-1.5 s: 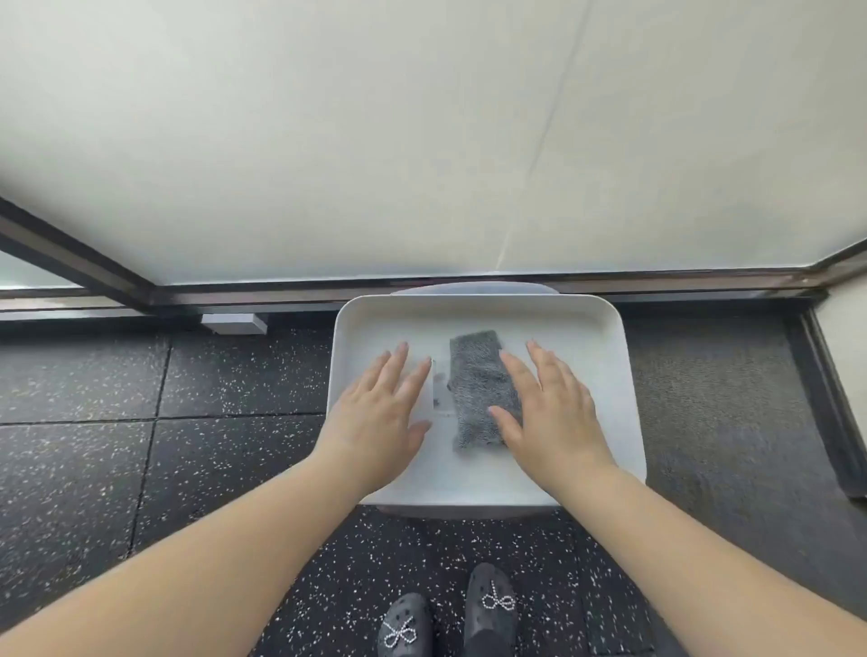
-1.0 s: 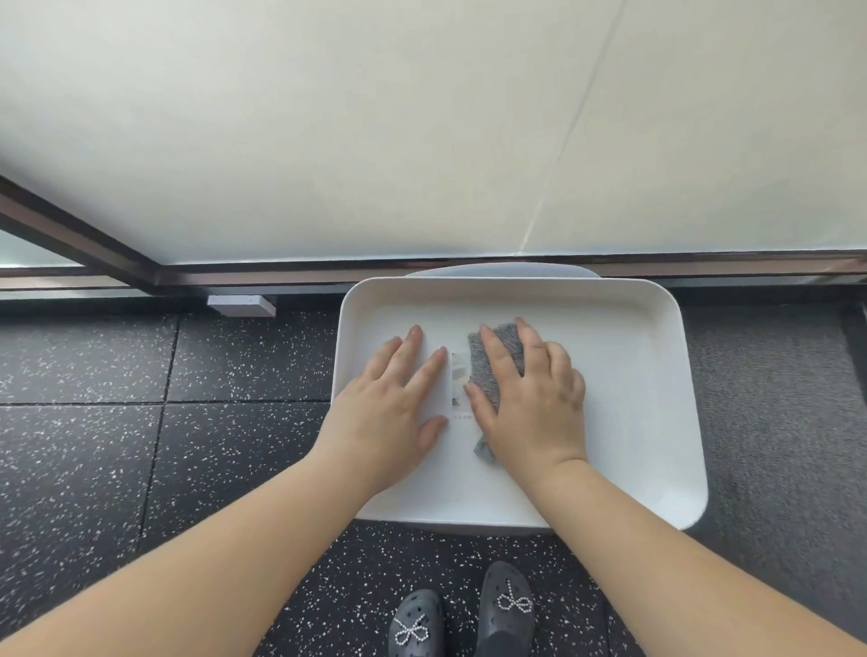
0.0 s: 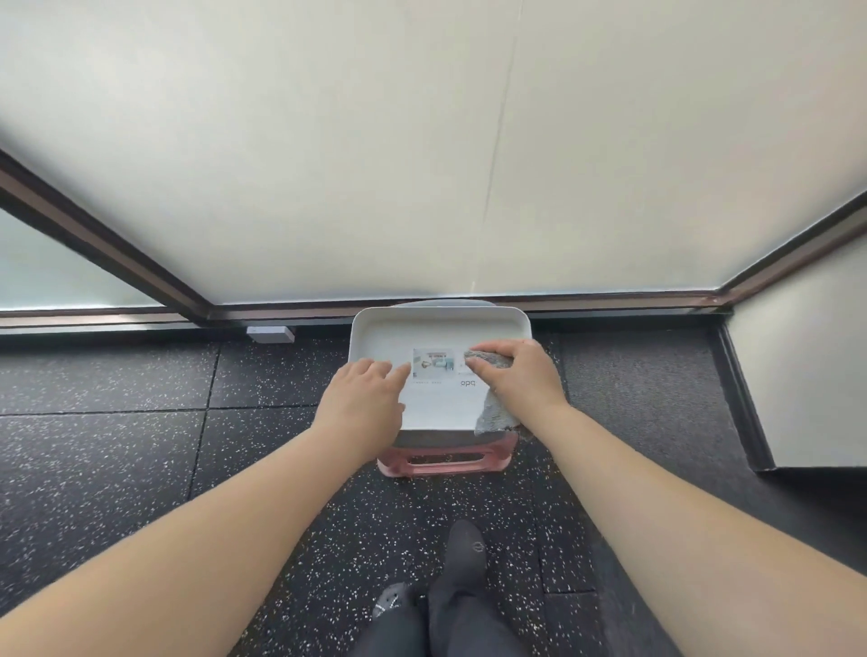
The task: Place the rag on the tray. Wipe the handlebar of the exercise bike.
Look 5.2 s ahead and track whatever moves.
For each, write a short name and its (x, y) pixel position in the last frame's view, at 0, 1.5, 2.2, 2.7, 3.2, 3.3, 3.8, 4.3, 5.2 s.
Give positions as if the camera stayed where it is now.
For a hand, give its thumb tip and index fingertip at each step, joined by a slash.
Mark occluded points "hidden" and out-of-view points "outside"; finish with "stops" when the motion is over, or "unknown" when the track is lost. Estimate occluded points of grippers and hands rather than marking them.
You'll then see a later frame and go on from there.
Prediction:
gray rag: (493, 393) outside hidden hidden hidden hidden hidden hidden hidden
left hand: (405, 394)/(409, 352) outside unknown
right hand: (465, 357)/(471, 347) outside unknown

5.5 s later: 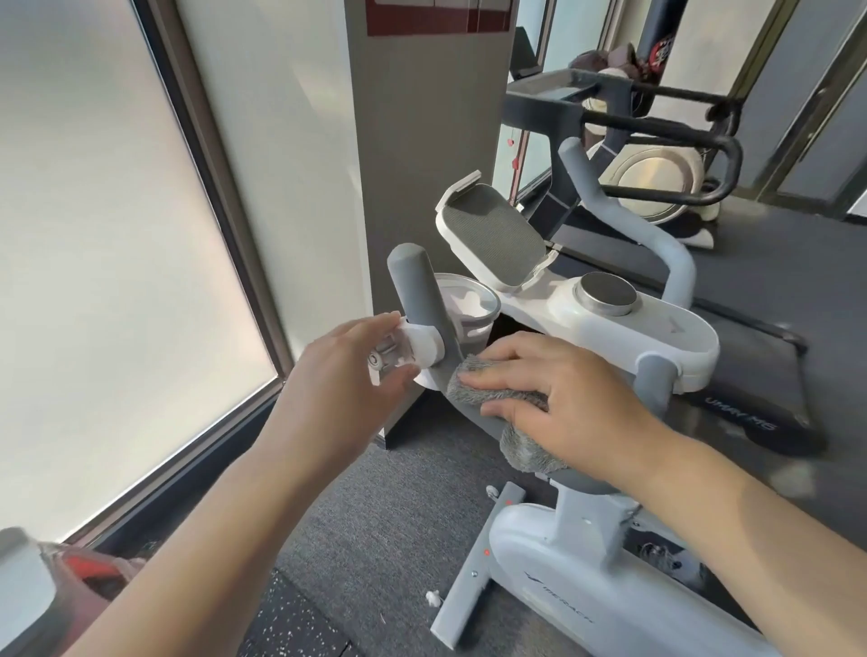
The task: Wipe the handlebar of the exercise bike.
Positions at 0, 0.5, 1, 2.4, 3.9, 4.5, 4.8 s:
gray rag: (509, 410) (540, 425) (624, 480) (681, 399) (691, 435) (562, 340) (488, 298)
left hand: (415, 365)/(405, 308) (419, 360)/(425, 317) (534, 431)/(544, 405) (593, 441)/(572, 441) (564, 444)/(567, 434) (444, 354)/(442, 298) (438, 331)/(394, 275)
right hand: (482, 403)/(460, 376) (497, 418)/(482, 388) (585, 478)/(557, 450) (672, 383)/(648, 360) (670, 412)/(644, 392) (524, 297)/(513, 273) (464, 250)/(449, 235)

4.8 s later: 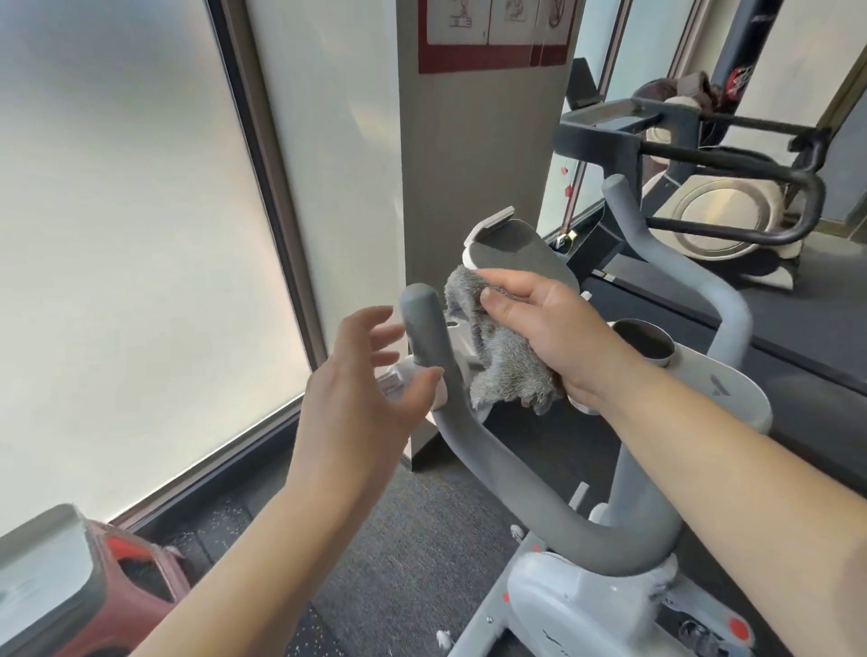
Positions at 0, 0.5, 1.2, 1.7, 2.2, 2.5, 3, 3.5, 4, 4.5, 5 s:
gray rag: (497, 344) (483, 348) (521, 385) (494, 380) (550, 361) (575, 385) (586, 348) (611, 334) (564, 381) (507, 407) (517, 393)
left hand: (439, 375)/(400, 316) (439, 377)/(410, 333) (437, 375)/(409, 337) (439, 373)/(409, 335) (437, 369)/(407, 330) (533, 356)/(538, 300) (551, 344)/(539, 322) (576, 392)/(593, 346) (429, 366)/(442, 313) (443, 386)/(420, 298) (441, 388)/(419, 300)
right hand: (477, 293)/(460, 278) (452, 306)/(424, 304) (475, 353)/(460, 338) (455, 326)/(445, 317) (517, 365)/(518, 296) (532, 387)/(526, 311) (585, 343)/(589, 315) (577, 321)/(588, 298) (554, 337)/(521, 332) (480, 381)/(471, 361) (503, 391)/(487, 354)

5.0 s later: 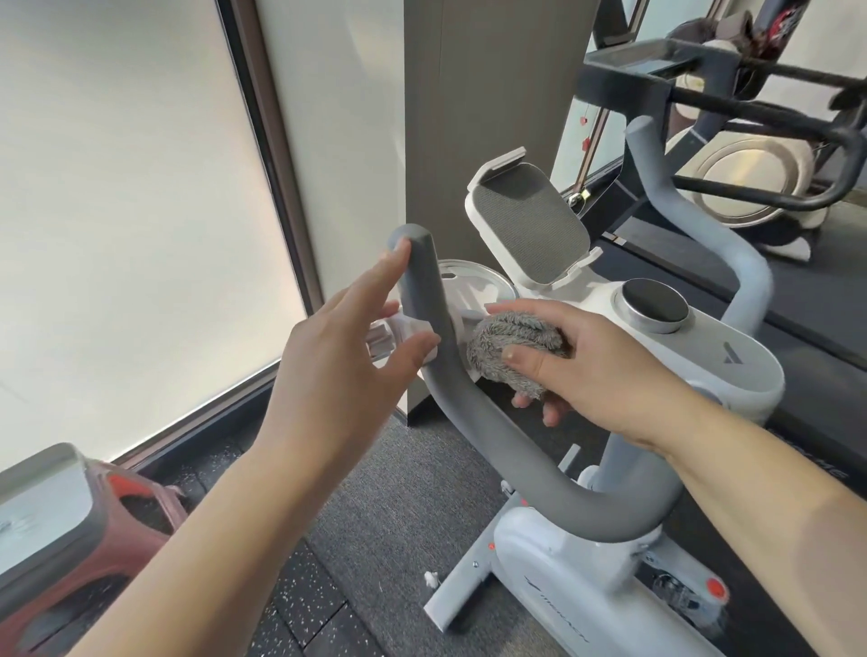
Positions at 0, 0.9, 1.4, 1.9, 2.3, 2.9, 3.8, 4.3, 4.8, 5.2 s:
gray rag: (512, 351) (505, 359) (520, 388) (506, 381) (513, 371) (556, 419) (625, 452) (619, 452) (637, 427) (665, 393)
left hand: (429, 341)/(409, 242) (431, 342)/(409, 243) (429, 340)/(407, 243) (430, 340)/(407, 242) (430, 338)/(410, 241) (451, 368)/(455, 307) (564, 498)/(535, 441) (580, 499)/(539, 443) (594, 502)/(547, 445) (592, 504)/(548, 444)
right hand: (497, 348)/(483, 308) (491, 345)/(480, 329) (493, 385)/(485, 363) (485, 387)/(480, 364) (500, 378)/(490, 355) (549, 446)/(537, 423) (621, 456)/(609, 465) (615, 456)/(614, 473) (639, 429)/(632, 446) (677, 378)/(648, 415)

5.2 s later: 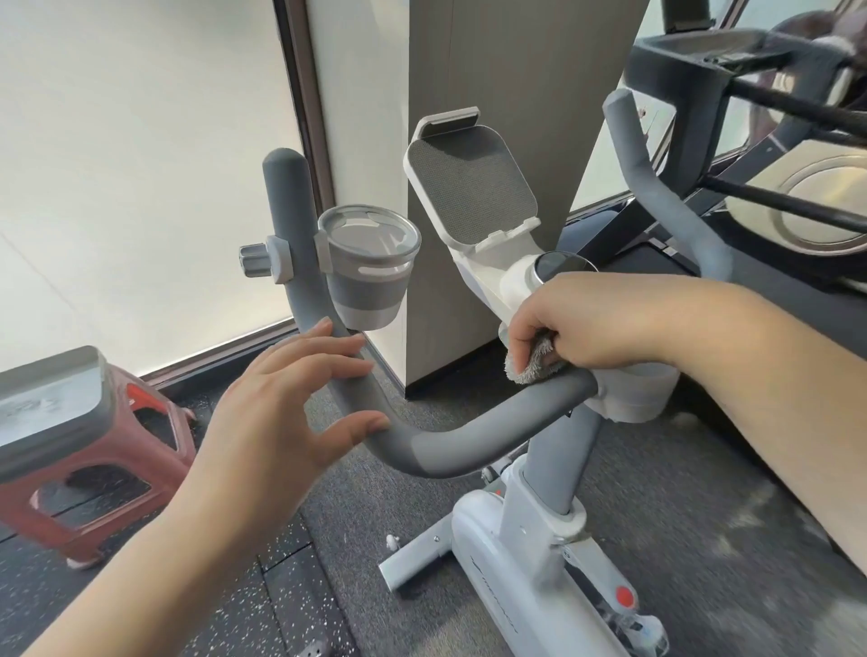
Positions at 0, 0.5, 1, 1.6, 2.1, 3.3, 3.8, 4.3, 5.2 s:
gray rag: (532, 358) (501, 379) (515, 386) (592, 466) (564, 457) (480, 492) (435, 502) (349, 480) (248, 328)
left hand: (386, 428)/(375, 372) (382, 427)/(372, 375) (410, 437)/(415, 384) (431, 489)/(456, 445) (432, 487)/(452, 445) (352, 436)/(378, 408) (312, 372)/(342, 356) (246, 212)/(257, 145) (251, 271)/(261, 154)
right hand: (550, 346)/(507, 375) (499, 380)/(467, 389) (512, 373)/(506, 343) (589, 457)/(607, 440) (539, 450)/(563, 424) (497, 475)/(502, 468) (453, 482)/(450, 478) (372, 457)/(364, 453) (270, 311)/(265, 308)

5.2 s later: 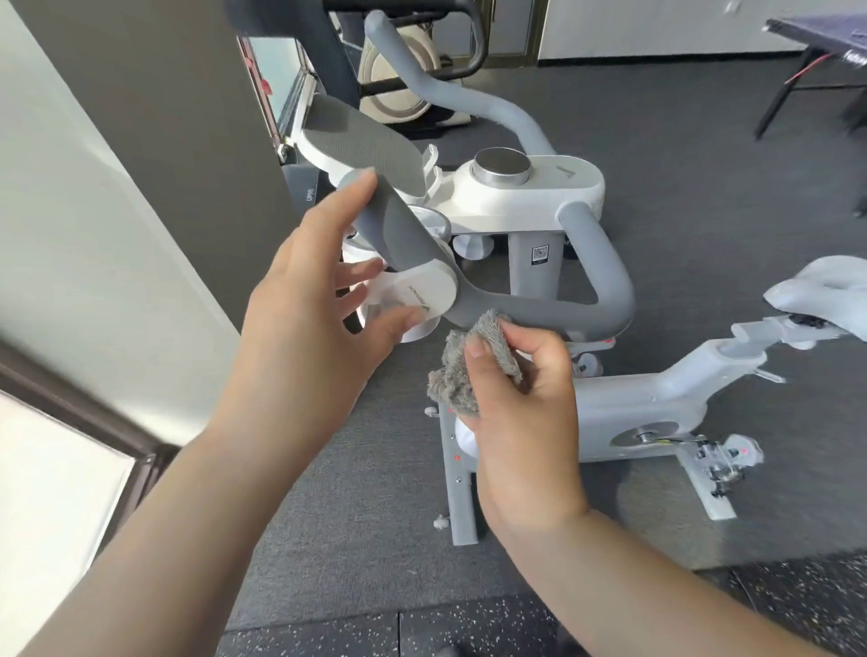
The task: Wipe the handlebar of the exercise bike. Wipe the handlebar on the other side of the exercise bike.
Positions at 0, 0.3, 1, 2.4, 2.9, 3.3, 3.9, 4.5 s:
gray rag: (474, 364) (440, 357) (494, 386) (621, 320) (618, 302) (655, 362) (798, 558) outside
left hand: (426, 320)/(381, 180) (423, 320)/(376, 179) (404, 308)/(364, 211) (610, 322)/(581, 299) (613, 330)/(586, 297) (638, 409)/(621, 384) (658, 572)/(638, 522) outside/(855, 533)
right hand: (466, 337)/(485, 324) (438, 330)/(447, 318) (504, 375)/(489, 356) (607, 310)/(588, 299) (606, 278)/(588, 271) (654, 333)/(637, 336) (769, 537)/(764, 525) outside

